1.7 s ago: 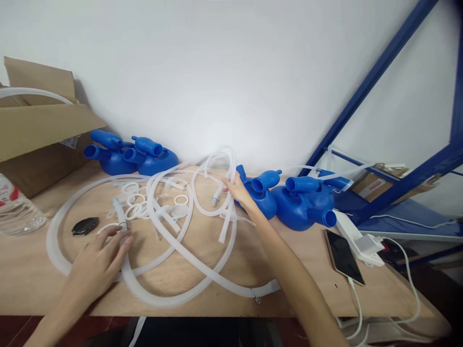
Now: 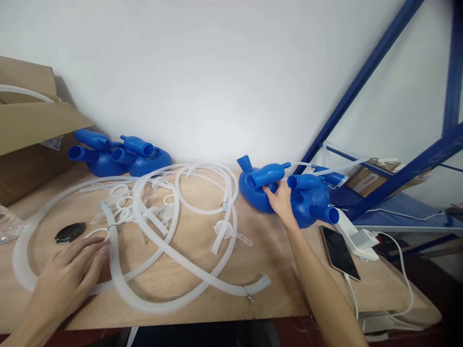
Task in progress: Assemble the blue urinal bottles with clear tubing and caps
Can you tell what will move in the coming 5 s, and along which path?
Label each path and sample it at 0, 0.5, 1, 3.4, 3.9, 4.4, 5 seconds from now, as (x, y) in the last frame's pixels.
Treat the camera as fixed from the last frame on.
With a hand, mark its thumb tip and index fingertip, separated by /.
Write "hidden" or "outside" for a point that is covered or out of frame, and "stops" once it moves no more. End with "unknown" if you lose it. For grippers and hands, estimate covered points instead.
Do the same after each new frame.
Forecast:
blue urinal bottle: (260, 189) (206, 180) (195, 177) stops
blue urinal bottle: (323, 186) (323, 186) (323, 186) (308, 193) (279, 216) (243, 218) (258, 225)
clear corrugated tube with cap: (345, 167) (345, 167) (345, 167) (340, 168) (394, 182) (395, 319) (434, 325)
white plastic ring: hidden hidden hidden hidden (324, 212) (264, 222) (259, 223)
right hand: (264, 183)/(270, 181) (213, 170)/(219, 170) (202, 169)/(207, 168) (301, 186)/(317, 180) (272, 208)/(276, 203) (213, 232)/(223, 210) (265, 225)/(265, 196)

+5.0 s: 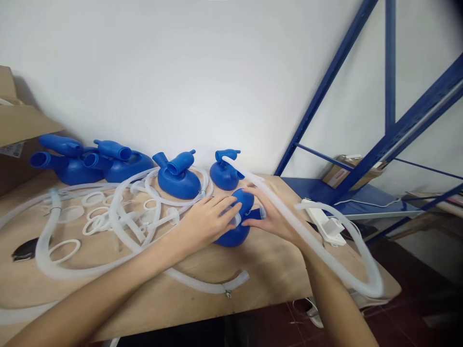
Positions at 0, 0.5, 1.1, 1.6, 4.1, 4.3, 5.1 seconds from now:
blue urinal bottle: (233, 222) (228, 223) (228, 219) (226, 219) (223, 213) (222, 213) (226, 221)
clear corrugated tube with cap: (370, 291) (352, 313) (351, 321) (354, 328) outside outside (317, 332)
white plastic ring: (235, 220) (231, 219) (230, 203) (231, 204) hidden hidden hidden
left hand: (236, 222)/(241, 205) (232, 217)/(229, 213) (230, 229)/(222, 218) (224, 215)/(228, 212) (153, 198)/(144, 191) (185, 195)/(184, 187) (228, 213)/(231, 193)
right hand: (242, 222)/(241, 194) (228, 228)/(226, 201) (230, 217)/(226, 189) (231, 216)/(225, 189) (230, 207)/(231, 184) (233, 208)/(227, 181) (251, 204)/(247, 198)

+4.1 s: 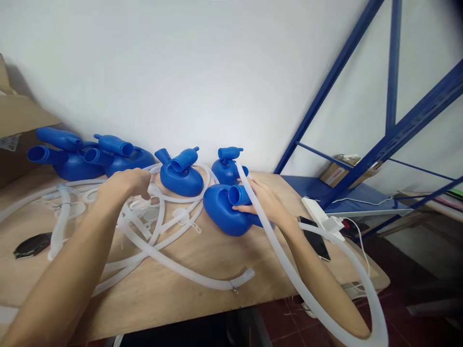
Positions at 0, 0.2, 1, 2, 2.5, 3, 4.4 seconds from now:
blue urinal bottle: (229, 209) (227, 210) (232, 217) (235, 218) stops
clear corrugated tube with cap: (373, 339) (370, 337) (325, 322) (319, 327) (321, 328) (353, 332) outside
left hand: (157, 194)/(148, 187) (192, 192)/(190, 183) (235, 209)/(237, 190) (235, 213)/(237, 192) (235, 213)/(237, 193) (235, 213)/(235, 194) (246, 208)/(233, 186)
right hand: (235, 204)/(237, 181) (238, 205)/(233, 178) (257, 201)/(252, 195) (262, 198)/(257, 195) (258, 204)/(251, 190) (253, 203)/(268, 206) (246, 213)/(247, 209)

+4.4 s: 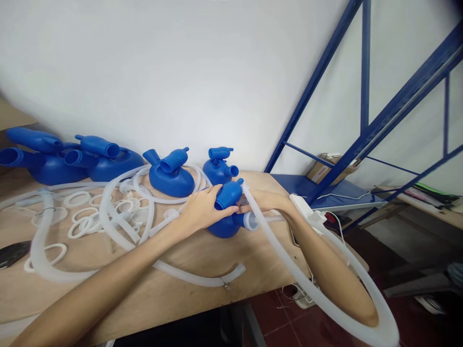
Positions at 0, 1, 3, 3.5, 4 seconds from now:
blue urinal bottle: (226, 214) (221, 213) (257, 198) stops
clear corrugated tube with cap: (373, 335) hidden outside (181, 146) (114, 346)
left hand: (236, 206)/(223, 186) (228, 197)/(221, 180) (254, 181)/(248, 169) (151, 178)/(157, 178) outside

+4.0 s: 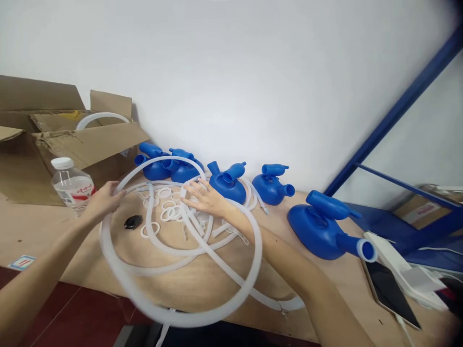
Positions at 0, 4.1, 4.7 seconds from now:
clear corrugated tube with cap: (181, 319) (136, 272) (165, 276)
white plastic ring: (367, 251) (359, 246) (351, 244)
left hand: (128, 189)/(119, 182) (187, 191)/(181, 181) (330, 245)/(316, 221)
right hand: (193, 201)/(181, 200) (350, 241)/(357, 252) (349, 241)/(356, 252)

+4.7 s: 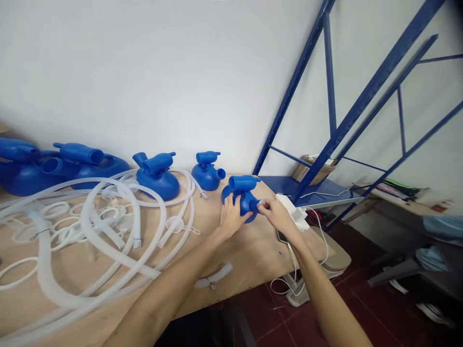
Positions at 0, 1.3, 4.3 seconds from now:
blue urinal bottle: (240, 200) (238, 196) (229, 195)
white plastic ring: (260, 206) (118, 224) hidden
left hand: (251, 211)/(241, 196) (237, 211)/(233, 193) (118, 218)/(118, 210)
right hand: (258, 204)/(263, 211) (108, 233)/(120, 230) (234, 186)/(236, 175)

